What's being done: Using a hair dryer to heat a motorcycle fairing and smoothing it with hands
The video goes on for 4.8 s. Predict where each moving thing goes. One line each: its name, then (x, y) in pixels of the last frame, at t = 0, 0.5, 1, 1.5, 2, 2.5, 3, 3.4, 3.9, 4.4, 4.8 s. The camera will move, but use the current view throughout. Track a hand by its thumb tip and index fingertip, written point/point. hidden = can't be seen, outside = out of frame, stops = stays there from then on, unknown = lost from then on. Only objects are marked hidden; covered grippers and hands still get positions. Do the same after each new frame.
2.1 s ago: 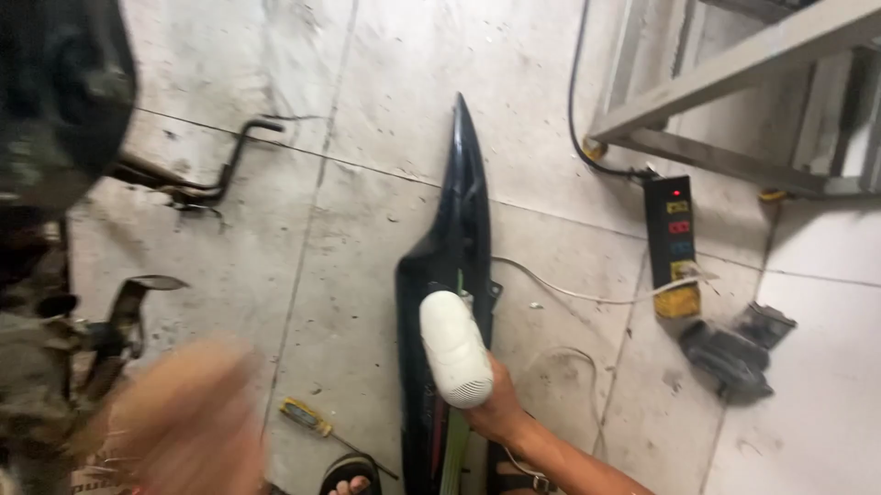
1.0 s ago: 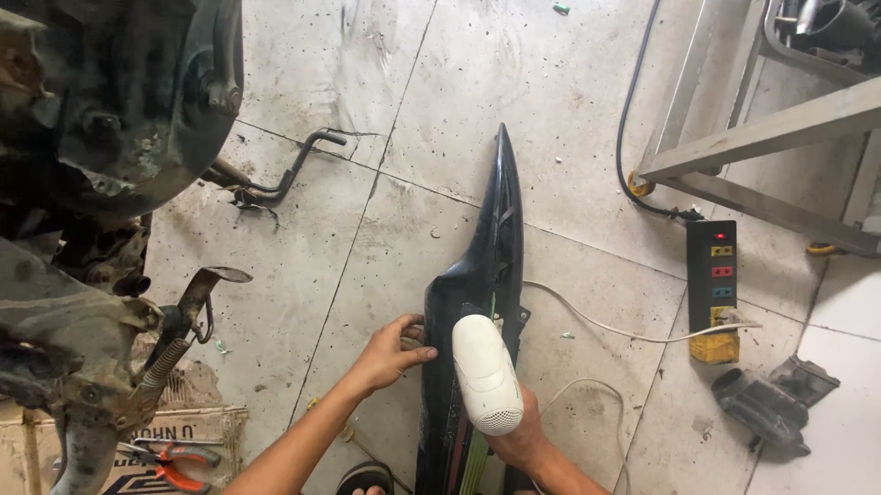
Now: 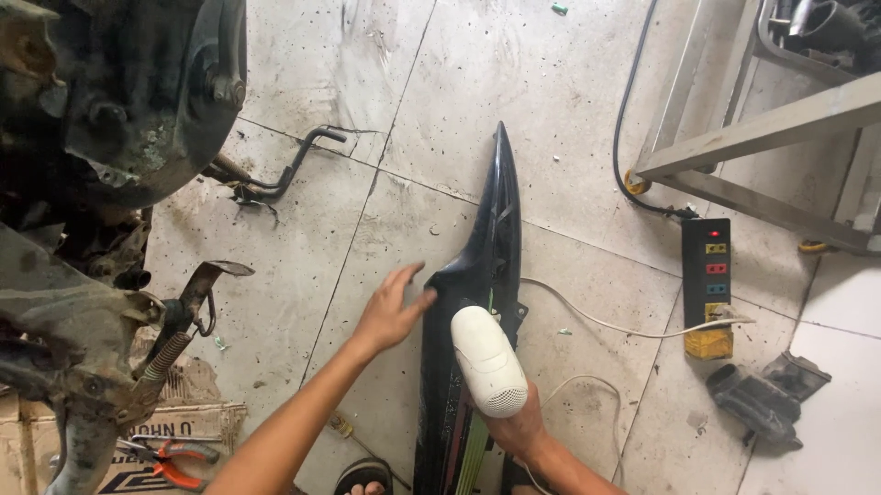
white hair dryer: (487, 362) (662, 391) outside outside (541, 475) outside outside (528, 463) (550, 440) (543, 424) (536, 427)
black fairing with green stripe: (472, 302) (444, 302) (289, 486) (388, 386) (474, 381) (484, 398) (448, 392) (479, 377) (478, 364) (483, 355) (494, 360)
left hand: (441, 290)/(422, 265) (410, 231)/(406, 252) outside (394, 444)/(391, 438) (435, 442)/(387, 398) outside/(411, 440) outside/(405, 463) (471, 480)/(430, 446) (450, 474)/(444, 407) (461, 418)/(467, 395) (437, 410)/(444, 393)
right hand: (479, 401)/(481, 375) (618, 418)/(595, 398) outside outside/(614, 493) outside/(531, 493) outside outside outside (533, 476)/(535, 445) (531, 463)/(534, 428) (527, 466)/(532, 427)

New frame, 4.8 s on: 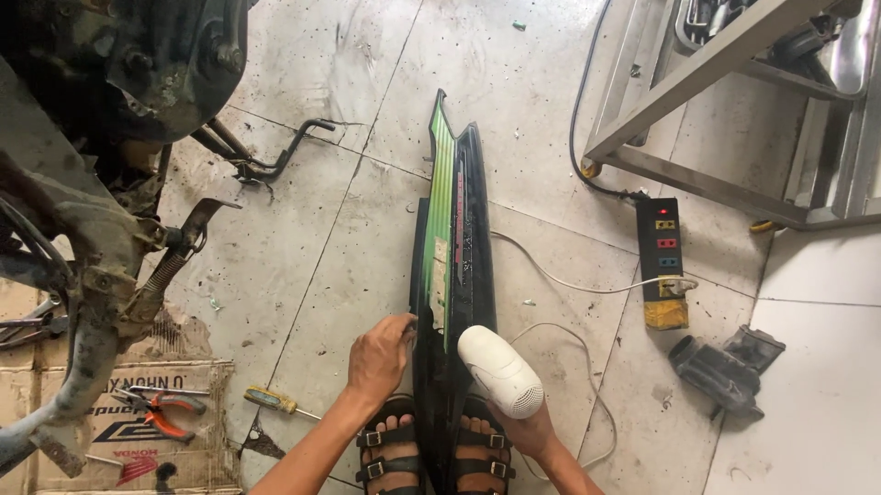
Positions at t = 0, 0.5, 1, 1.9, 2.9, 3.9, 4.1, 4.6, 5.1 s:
white hair dryer: (500, 371) (529, 356) (534, 317) (551, 330) (552, 329) (557, 329) stops
black fairing with green stripe: (453, 286) (457, 281) (452, 276) (488, 288) (487, 285) (490, 283) stops
left hand: (405, 335)/(411, 320) (459, 349)/(461, 333) (467, 340)/(463, 332) (468, 337)/(467, 339) (473, 332)/(472, 334) (476, 344)/(479, 324) (479, 337)/(479, 331) (478, 331)/(477, 332) (480, 327)/(479, 330)
right hand: (492, 407)/(496, 371) (509, 384)/(523, 349) (488, 346)/(506, 345) (505, 366)/(521, 356) (507, 365)/(521, 352) (512, 362)/(528, 350) stops

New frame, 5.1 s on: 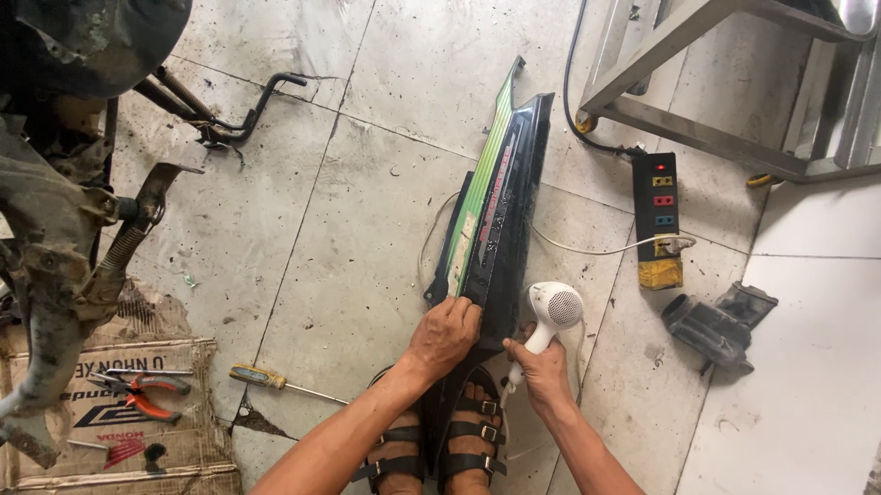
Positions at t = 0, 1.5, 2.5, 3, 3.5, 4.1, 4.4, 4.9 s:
white hair dryer: (555, 309) (521, 326) (527, 337) (528, 336) (522, 335) (523, 326) (523, 319) (520, 312)
left hand: (472, 314)/(471, 317) (472, 327)/(470, 324) (468, 322)/(463, 322) (424, 311)/(430, 305) (427, 303)/(435, 299) (461, 332)/(460, 328) (461, 329)/(458, 334) (462, 315)/(456, 320)
right hand: (508, 347)/(523, 332) (511, 379)/(504, 356) (510, 391)/(510, 349) (510, 391)/(512, 341) (510, 391)/(507, 351) (509, 380)/(506, 345) (504, 371)/(503, 343) (501, 363)/(501, 335)

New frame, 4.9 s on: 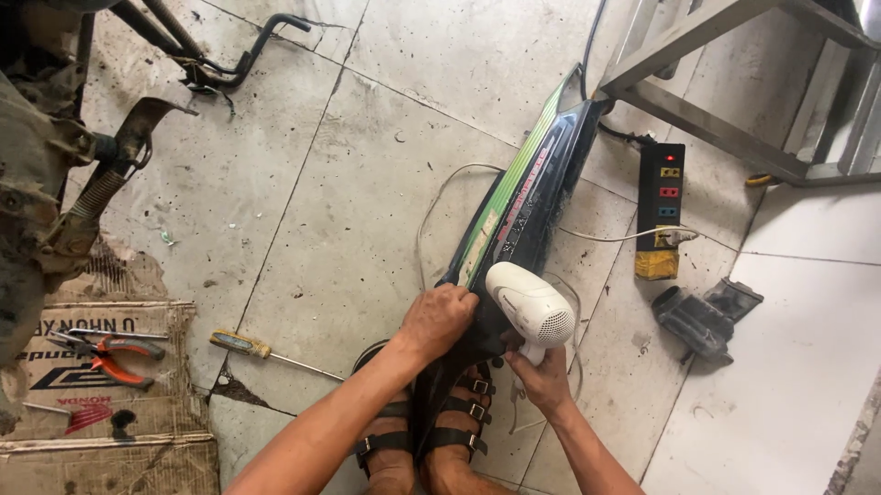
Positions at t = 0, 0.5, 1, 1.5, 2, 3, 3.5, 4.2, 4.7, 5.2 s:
left hand: (469, 306)/(464, 310) (475, 316)/(468, 322) (474, 317)/(472, 316) (472, 324)/(473, 317) (480, 325)/(477, 311) (480, 324)/(475, 311) (477, 333)/(481, 322) (477, 318)/(474, 317) (469, 316)/(470, 316) (476, 325)/(476, 317)
right hand: (508, 356)/(509, 328) (511, 360)/(510, 333) (512, 360)/(513, 333) (521, 355)/(529, 311) (514, 347)/(520, 312) (517, 337)/(517, 340) (522, 341)/(523, 351) (520, 340)/(522, 354) (521, 336)/(523, 343) (520, 338)/(520, 329)

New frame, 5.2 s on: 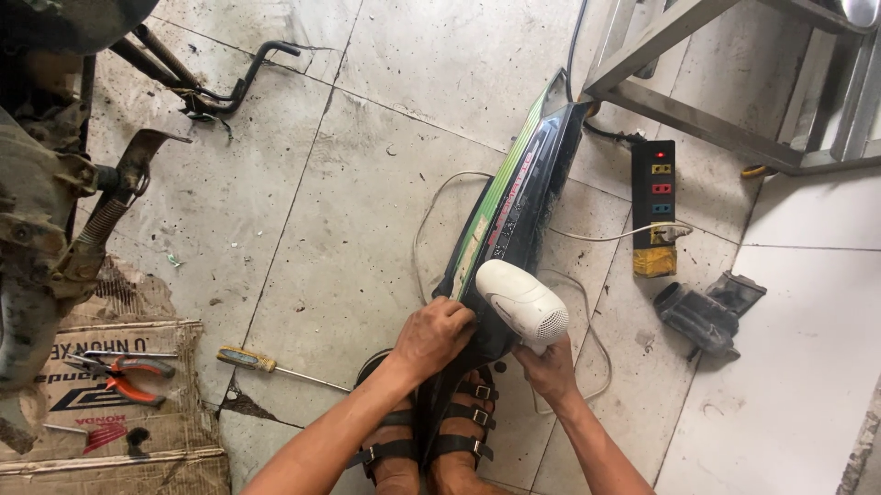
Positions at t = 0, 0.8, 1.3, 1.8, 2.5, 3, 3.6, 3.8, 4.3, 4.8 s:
white hair dryer: (522, 302) (528, 330) (466, 379) (459, 377) (459, 376) (459, 376) (460, 376) (458, 377) (469, 374) (482, 384)
black fairing with green stripe: (491, 250) (489, 257) (498, 262) (498, 262) (498, 262) (498, 262) (498, 262) (498, 262) (498, 262) (489, 279)
left hand: (470, 327)/(469, 319) (430, 308)/(439, 295) (467, 373)/(455, 369) (473, 387)/(441, 370) (471, 387)/(442, 369) (471, 386)/(443, 368) (470, 387)/(447, 369) (470, 386)/(445, 369) (480, 384)/(456, 367) (439, 322)/(432, 337)
right hand: (509, 336)/(509, 328) (523, 369)/(522, 339) (476, 417)/(488, 388) (471, 425)/(479, 400) (470, 426)/(477, 401) (468, 429)/(474, 402) (469, 429)/(477, 405) (468, 428)/(477, 406) (464, 427)/(476, 394) (493, 436)/(490, 416)

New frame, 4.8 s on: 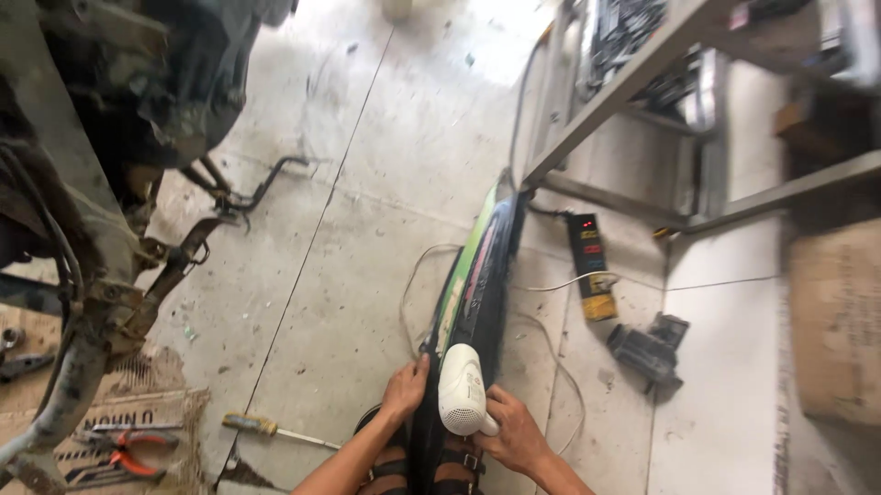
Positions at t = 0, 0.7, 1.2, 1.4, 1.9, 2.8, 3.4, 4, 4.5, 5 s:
white hair dryer: (463, 389) (533, 476) outside outside outside outside outside outside outside outside
black fairing with green stripe: (465, 316) (467, 306) (792, 398) outside outside outside outside outside outside outside
left hand: (425, 358)/(420, 378) (421, 331)/(433, 351) outside outside outside outside outside outside outside outside
right hand: (476, 434)/(471, 417) outside outside outside outside outside outside outside outside outside

